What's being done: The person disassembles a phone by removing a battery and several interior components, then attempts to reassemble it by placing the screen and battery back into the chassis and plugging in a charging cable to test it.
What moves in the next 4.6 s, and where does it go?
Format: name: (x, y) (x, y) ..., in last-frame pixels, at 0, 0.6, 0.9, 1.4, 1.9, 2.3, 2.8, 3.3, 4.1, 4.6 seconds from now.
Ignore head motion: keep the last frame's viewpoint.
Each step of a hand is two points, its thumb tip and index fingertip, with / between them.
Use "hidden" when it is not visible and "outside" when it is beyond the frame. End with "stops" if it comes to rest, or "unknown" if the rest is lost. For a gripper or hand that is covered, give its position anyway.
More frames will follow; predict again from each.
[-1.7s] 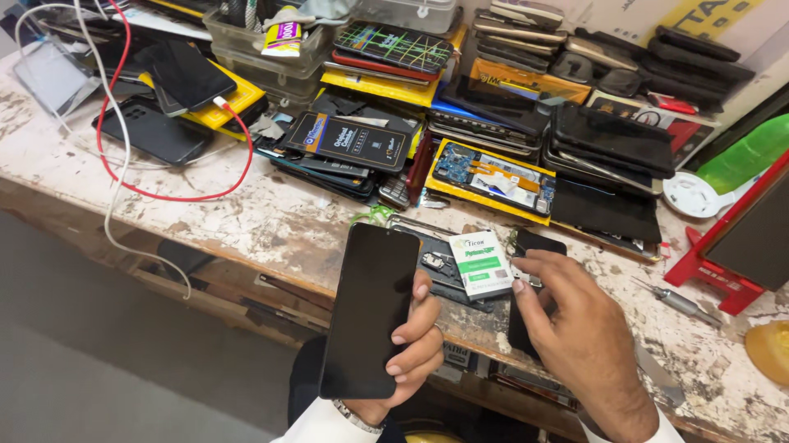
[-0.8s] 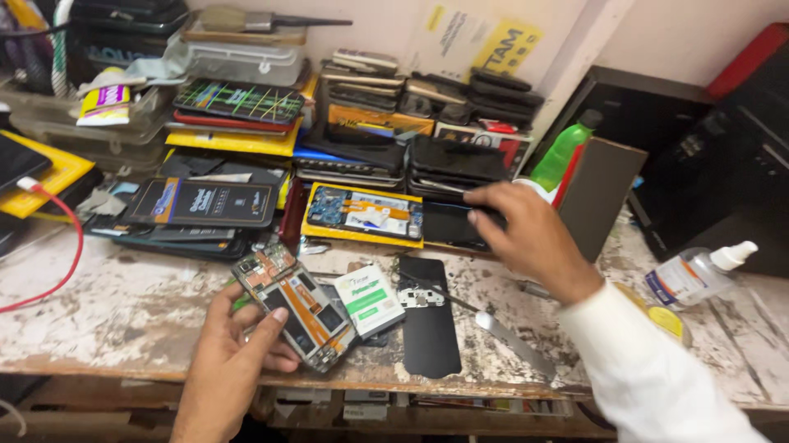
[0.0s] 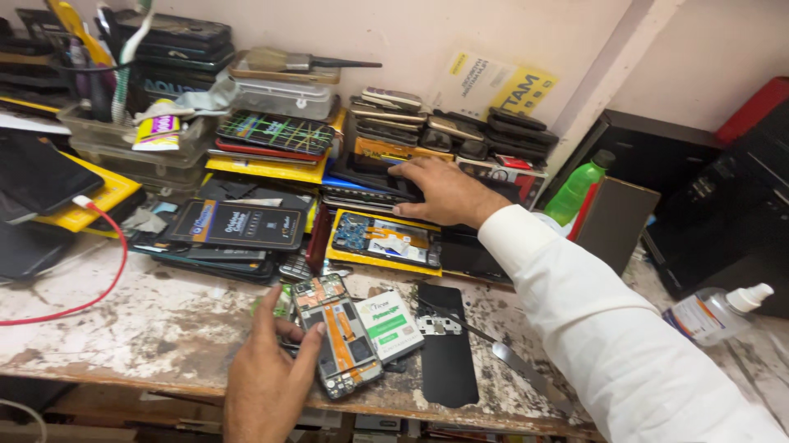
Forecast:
dark purple Oppo phone: (370, 177) (395, 146) (457, 280) (435, 415) (451, 430) (454, 428) (449, 427) (435, 425) outside outside
left hand: (323, 325)/(272, 279) (318, 326)/(282, 298) (330, 364)/(325, 330) (410, 421)/(418, 394) (431, 442)/(436, 418) (432, 441)/(436, 413) (427, 440)/(433, 417) (414, 435)/(422, 412) (411, 418)/(416, 404) (386, 415)/(389, 407)
right hand: (395, 211)/(394, 168) (435, 172)/(433, 158) (503, 322)/(476, 300) outside/(456, 420) outside/(462, 418) outside/(461, 421) outside/(458, 423) outside/(452, 419) outside/(453, 426) outside/(454, 432)

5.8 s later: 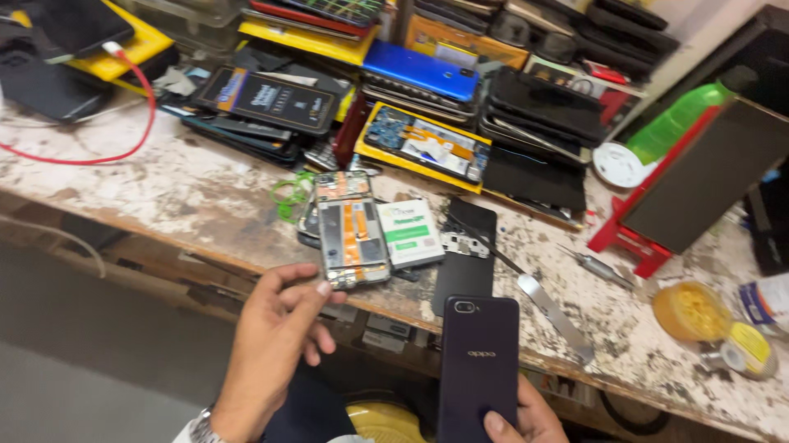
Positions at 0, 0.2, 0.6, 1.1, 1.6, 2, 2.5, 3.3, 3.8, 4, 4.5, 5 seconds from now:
dark purple Oppo phone: (480, 373) (478, 379) (462, 370) (447, 353) (442, 349) (436, 328) (429, 320) (519, 354) (485, 335) (460, 333) (492, 294) (488, 277)
flat metal pry tool: (555, 316) (555, 316) (555, 316) (555, 316) (555, 316) (555, 316) (555, 316) (555, 316) (555, 316) (555, 316) (550, 298) (548, 348)
left hand: (322, 291)/(317, 273) (322, 299)/(317, 283) (461, 415)/(480, 344) (460, 356)/(451, 301) (469, 366)/(446, 304) (470, 339)/(440, 292) (483, 339)/(428, 287) (491, 364)/(425, 273) (498, 359)/(469, 276) (467, 354)/(448, 282) (504, 313)/(486, 248) (503, 294)/(478, 239)
right hand: (491, 406)/(490, 363) (489, 411)/(487, 363) (492, 425)/(448, 386) (476, 416)/(462, 383) outside/(467, 414) (485, 431)/(480, 392) (493, 418)/(487, 376) (563, 432)/(584, 433) (505, 398)/(525, 391) (487, 407)/(515, 389) (545, 303)/(560, 296) (556, 359)/(559, 345)

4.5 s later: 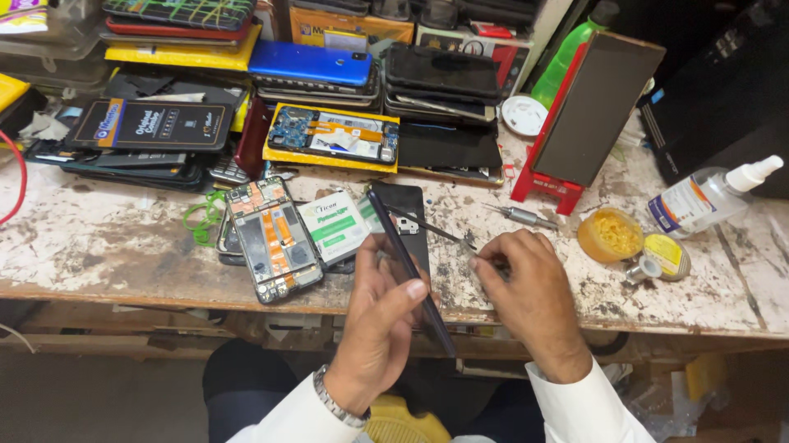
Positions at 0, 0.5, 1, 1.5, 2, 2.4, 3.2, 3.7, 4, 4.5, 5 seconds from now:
dark purple Oppo phone: (409, 271) (406, 255) (403, 255) (396, 255) (387, 252) (396, 255) (419, 235) (445, 226) (431, 224) (434, 232) (416, 247)
flat metal pry tool: (476, 261) (479, 308) (461, 306) (461, 308) (452, 304) (447, 305) (508, 254) (578, 279) stops
small SIM card tray: hidden hidden hidden hidden hidden hidden hidden (477, 274) (491, 268) stops
left hand: (419, 286)/(400, 228) (419, 268)/(393, 221) (424, 272)/(389, 219) (432, 275)/(373, 214) (429, 272)/(371, 217) (433, 275)/(377, 216) (445, 245)/(403, 197) (465, 233)/(425, 179) (449, 229)/(410, 178) (444, 238)/(420, 199) (434, 250)/(407, 201)
right hand: (473, 266)/(485, 256) (487, 316)/(488, 302) (470, 317)/(472, 306) (469, 316)/(477, 303) (460, 312)/(467, 304) (460, 312)/(463, 306) (508, 250)/(515, 250) (482, 275)/(479, 269) (506, 272)/(494, 258) (505, 272)/(507, 263) (482, 315)/(480, 298)

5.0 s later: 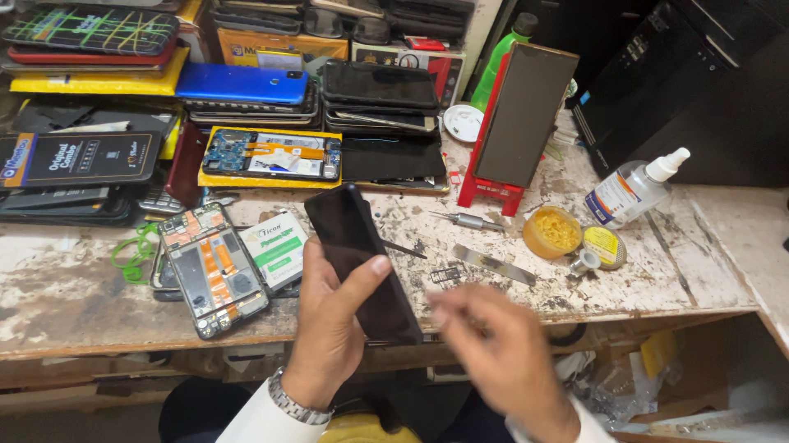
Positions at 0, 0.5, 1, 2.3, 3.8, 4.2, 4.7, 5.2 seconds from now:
dark purple Oppo phone: (364, 263) (365, 277) (360, 273) (366, 281) (358, 286) (349, 280) (365, 286) (366, 288)
flat metal pry tool: (494, 265) (477, 258) (465, 347) (446, 310) (423, 299) (461, 272) (453, 264) (453, 264)
left hand: (380, 265)/(352, 217) (373, 269)/(367, 227) (381, 275)/(347, 225) (392, 287)/(353, 240) (388, 294)/(354, 260) (355, 272)/(335, 236) (375, 272)/(348, 232) (379, 271)/(357, 235)
right hand: (438, 325)/(435, 307) (465, 259)/(472, 252) (450, 324)/(457, 309) (447, 316)/(450, 309) (437, 316)/(442, 313) (467, 282)/(467, 275) (433, 302)/(421, 276) (418, 306)/(418, 263)

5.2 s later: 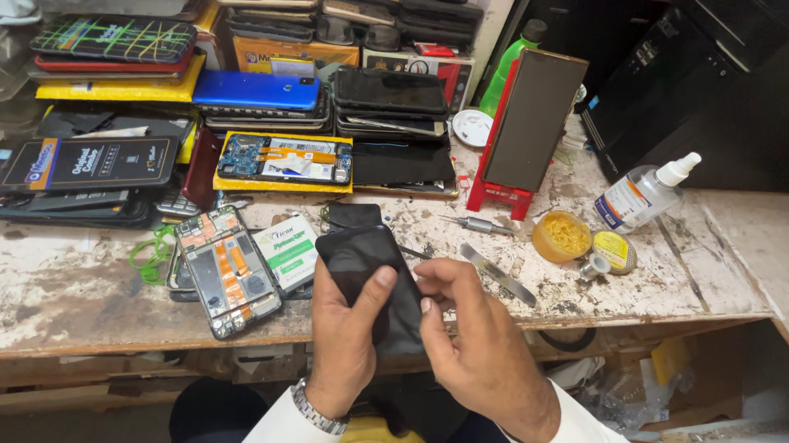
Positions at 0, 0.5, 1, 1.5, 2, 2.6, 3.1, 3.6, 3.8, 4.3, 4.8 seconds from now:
dark purple Oppo phone: (374, 289) (382, 298) (383, 290) (379, 290) (396, 305) (409, 336) (418, 350) (453, 336) (448, 313) (476, 276) (395, 258)
left hand: (387, 273)/(366, 237) (377, 256)/(376, 232) (380, 257)/(380, 238) (378, 260)/(375, 236) (405, 276)/(393, 247) (429, 338)/(409, 289) (437, 388)/(408, 337) (446, 383)/(421, 307) (459, 363)/(430, 284) (466, 301)/(440, 214) (393, 243)/(368, 228)
right hand: (425, 308)/(425, 265) (431, 325)/(435, 284) (432, 327)/(444, 301) (428, 327)/(447, 303) (438, 295)/(455, 275) (462, 298)/(471, 266) (481, 324)/(494, 308) (490, 309)/(462, 285) (502, 298)/(474, 263) (538, 276)/(529, 253) (472, 306)/(482, 295)

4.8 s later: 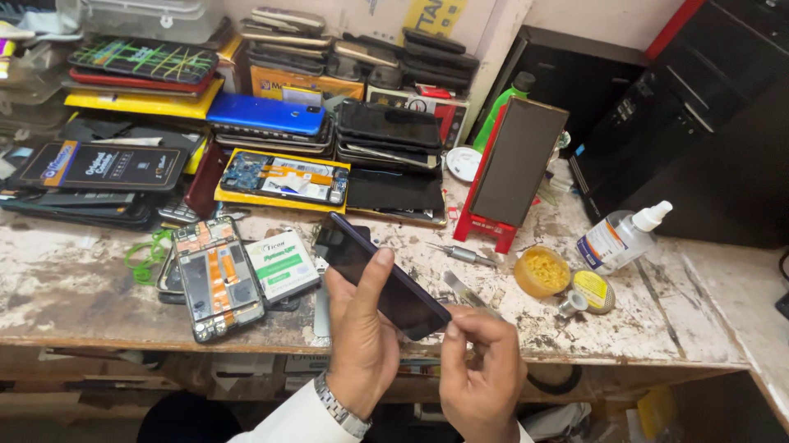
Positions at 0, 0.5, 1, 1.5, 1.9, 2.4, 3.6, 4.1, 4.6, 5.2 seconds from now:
dark purple Oppo phone: (382, 276) (375, 272) (380, 279) (386, 258) (391, 250) (396, 254) (391, 250) (366, 260) (346, 276) (340, 277)
phone back cover: hidden hidden hidden hidden hidden hidden (417, 267) (415, 273) (420, 282) (419, 287)
left hand: (381, 260)/(360, 246) (426, 313)/(387, 260) (429, 326)/(375, 262) (424, 312)/(370, 235) (417, 309)/(373, 233) (418, 313)/(373, 232) (401, 281)/(410, 247) (360, 270)/(387, 267) (332, 284)/(370, 269) (324, 290)/(362, 266)
right hand: (452, 326)/(461, 316) (442, 338)/(464, 332) (452, 298)/(461, 271) (421, 249)/(421, 208) (430, 243)/(420, 189) (442, 222)/(443, 195) (433, 244)/(430, 207) (440, 254)/(433, 220) (445, 262)/(437, 234) (445, 267)/(438, 239)

